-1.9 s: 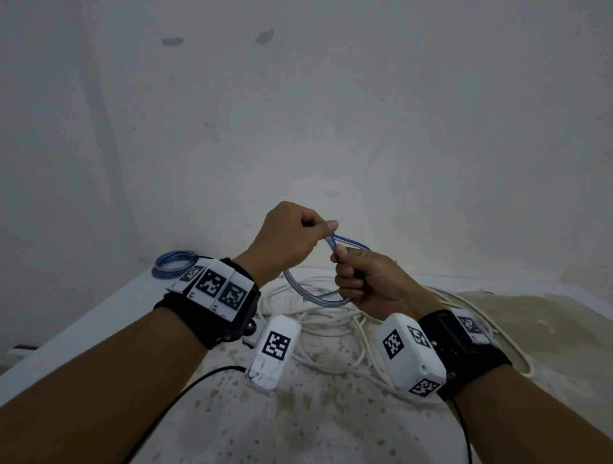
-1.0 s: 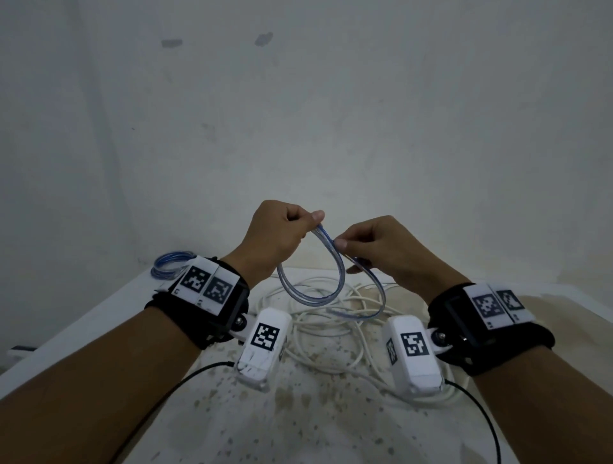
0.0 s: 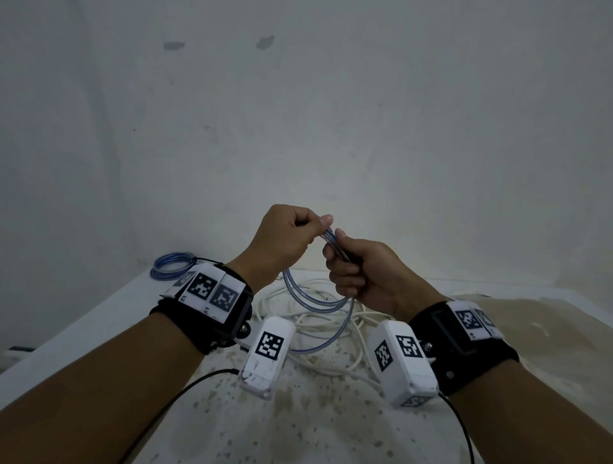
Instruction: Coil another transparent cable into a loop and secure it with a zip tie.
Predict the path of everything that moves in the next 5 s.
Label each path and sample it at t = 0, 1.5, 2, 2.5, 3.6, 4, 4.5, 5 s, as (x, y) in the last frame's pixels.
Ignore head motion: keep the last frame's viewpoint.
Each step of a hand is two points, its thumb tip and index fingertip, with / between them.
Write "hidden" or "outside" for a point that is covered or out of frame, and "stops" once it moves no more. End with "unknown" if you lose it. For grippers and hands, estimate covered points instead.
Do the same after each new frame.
transparent blue cable: (318, 274) (314, 251) (314, 254) (318, 257) (316, 261) (316, 260) (346, 255) (331, 259)
left hand: (329, 214)/(325, 234) (289, 227)/(293, 213) (286, 228)/(296, 234) (272, 228)/(282, 234) (278, 238)/(287, 247) (277, 226)/(284, 236) (317, 238)/(325, 243) (306, 240)/(311, 243)
right hand: (334, 228)/(331, 256) (344, 233)/(329, 248) (347, 234)/(319, 238) (355, 236)/(328, 244) (353, 231)/(330, 239) (347, 232)/(323, 241) (378, 239)/(362, 249) (360, 245)/(352, 251)

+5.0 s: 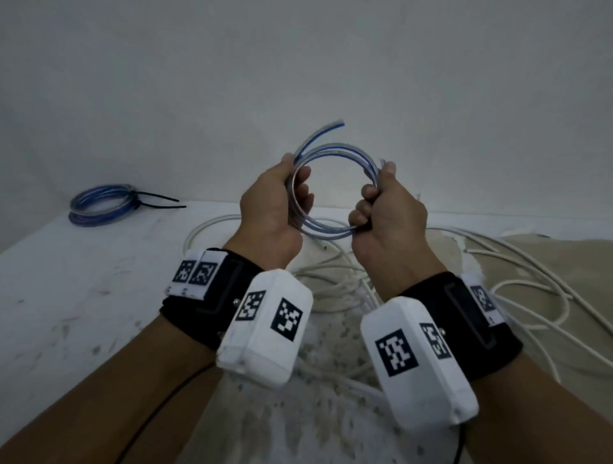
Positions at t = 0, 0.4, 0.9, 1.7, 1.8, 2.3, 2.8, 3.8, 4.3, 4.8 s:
transparent blue cable: (334, 189) (359, 184) (328, 175) (332, 185) (331, 191) (329, 190) (324, 193) (321, 204) (323, 212) (333, 210)
left hand: (290, 157)/(299, 162) (296, 190)/(323, 191) (296, 150)/(288, 125) (296, 149)/(309, 143) (300, 152)/(311, 144) (304, 151)/(322, 142) (297, 142)/(313, 149) (312, 167)/(327, 151) (312, 175)/(334, 151) (323, 167)/(344, 158)
right hand: (385, 164)/(371, 175) (410, 166)/(394, 176) (376, 161)/(347, 163) (385, 149)/(356, 154) (384, 150)/(356, 155) (375, 149)/(353, 157) (355, 154)/(337, 163) (356, 158)/(341, 173) (354, 164)/(339, 180) (349, 162)/(341, 171)

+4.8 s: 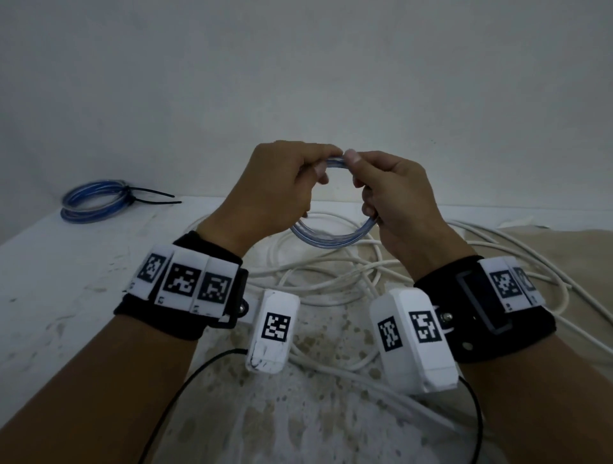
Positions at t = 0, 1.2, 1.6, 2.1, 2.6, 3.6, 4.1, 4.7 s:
transparent blue cable: (332, 203) (366, 176) (469, 243) outside outside (381, 291) (314, 230) (309, 234)
black zip tie: hidden hidden hidden hidden hidden (399, 228) (332, 174) (333, 181)
left hand: (322, 158)/(343, 148) (353, 34)/(352, 66) (514, 131)/(497, 153) outside outside (388, 198)/(385, 218) (315, 149)/(317, 162) (309, 157)/(327, 161)
right hand: (349, 153)/(341, 161) (428, 85)/(411, 123) (561, 151)/(511, 207) outside outside (403, 203)/(417, 195) (327, 164)/(325, 160) (320, 171)/(320, 170)

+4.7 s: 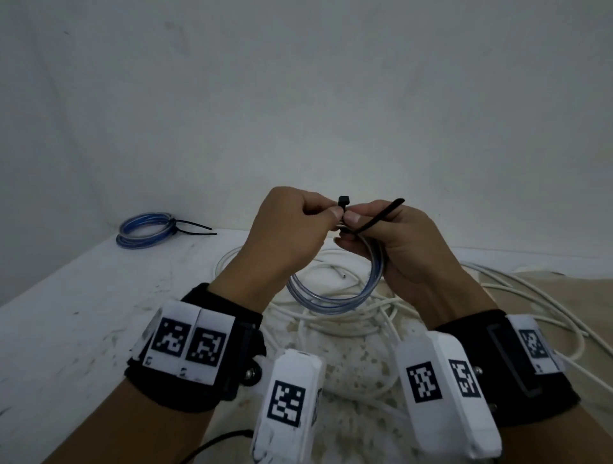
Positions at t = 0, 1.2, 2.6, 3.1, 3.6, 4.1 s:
transparent blue cable: (335, 269) (319, 267) (323, 283) (347, 293) (350, 284) (356, 288)
black zip tie: (356, 226) (323, 209) (347, 238) (368, 239) (361, 218) (378, 221)
left hand: (337, 206)/(352, 210) (313, 205)/(323, 208) (340, 232)/(348, 245) (362, 238)/(373, 246) (345, 222)/(358, 228) (363, 223)/(372, 229)
right hand: (346, 218)/(346, 217) (321, 217)/(319, 198) (350, 228)/(349, 229) (371, 205)/(368, 214) (363, 199)/(359, 217) (383, 200)/(379, 219)

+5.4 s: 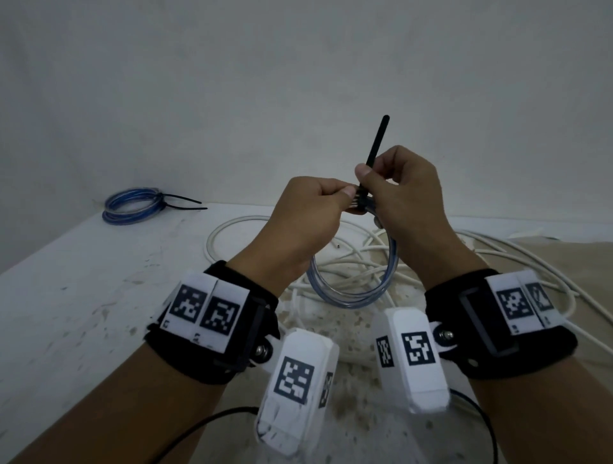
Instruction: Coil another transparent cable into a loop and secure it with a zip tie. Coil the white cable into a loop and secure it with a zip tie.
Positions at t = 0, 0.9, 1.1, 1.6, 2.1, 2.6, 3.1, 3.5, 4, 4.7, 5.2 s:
transparent blue cable: (352, 255) (349, 259) (347, 261) (328, 253) (307, 225) (318, 177) (310, 189) (237, 184) (133, 177) (119, 193) (125, 196)
black zip tie: (368, 172) (373, 175) (369, 186) (345, 200) (320, 176) (349, 145) (344, 167) (273, 171) (167, 173) (155, 190) (168, 193)
left hand: (348, 188)/(367, 192) (363, 197)/(372, 199) (364, 202)/(370, 207) (343, 202)/(335, 207) (314, 170)/(311, 178) (285, 164)/(299, 167) (267, 155)/(283, 173) (180, 218)/(188, 228) (121, 262)/(126, 267) (116, 269)/(126, 258) (137, 268)/(140, 274)
right hand: (359, 165)/(369, 178) (363, 174)/(374, 188) (360, 185)/(366, 193) (361, 173)/(369, 182) (342, 202)/(329, 213) (348, 175)/(340, 184) (332, 198)/(328, 210) (246, 193)/(247, 198) (137, 178)/(137, 190) (126, 192)/(129, 218) (190, 195)/(199, 210)

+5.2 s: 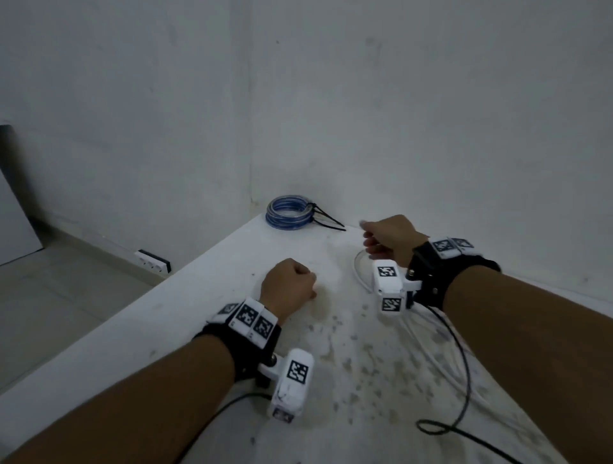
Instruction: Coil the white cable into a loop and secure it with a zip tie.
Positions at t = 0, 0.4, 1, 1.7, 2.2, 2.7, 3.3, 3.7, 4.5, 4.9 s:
long white cable: (407, 320) (407, 320) (509, 336) (527, 333) (517, 353) (503, 341) (507, 341) (481, 341) (466, 340) (464, 340)
left hand: (314, 276)/(313, 281) (390, 308)/(380, 318) (530, 368)/(510, 340) (536, 36)/(541, 64) (458, 94)/(463, 110) (438, 103)/(442, 127) (470, 329)/(445, 335) (407, 322)/(372, 313) (327, 320)/(313, 295) (300, 318)/(297, 281)
right hand: (358, 223)/(364, 237) (548, 349)/outside (553, 373)/(604, 407) (563, 390)/(586, 415) outside outside outside outside outside outside

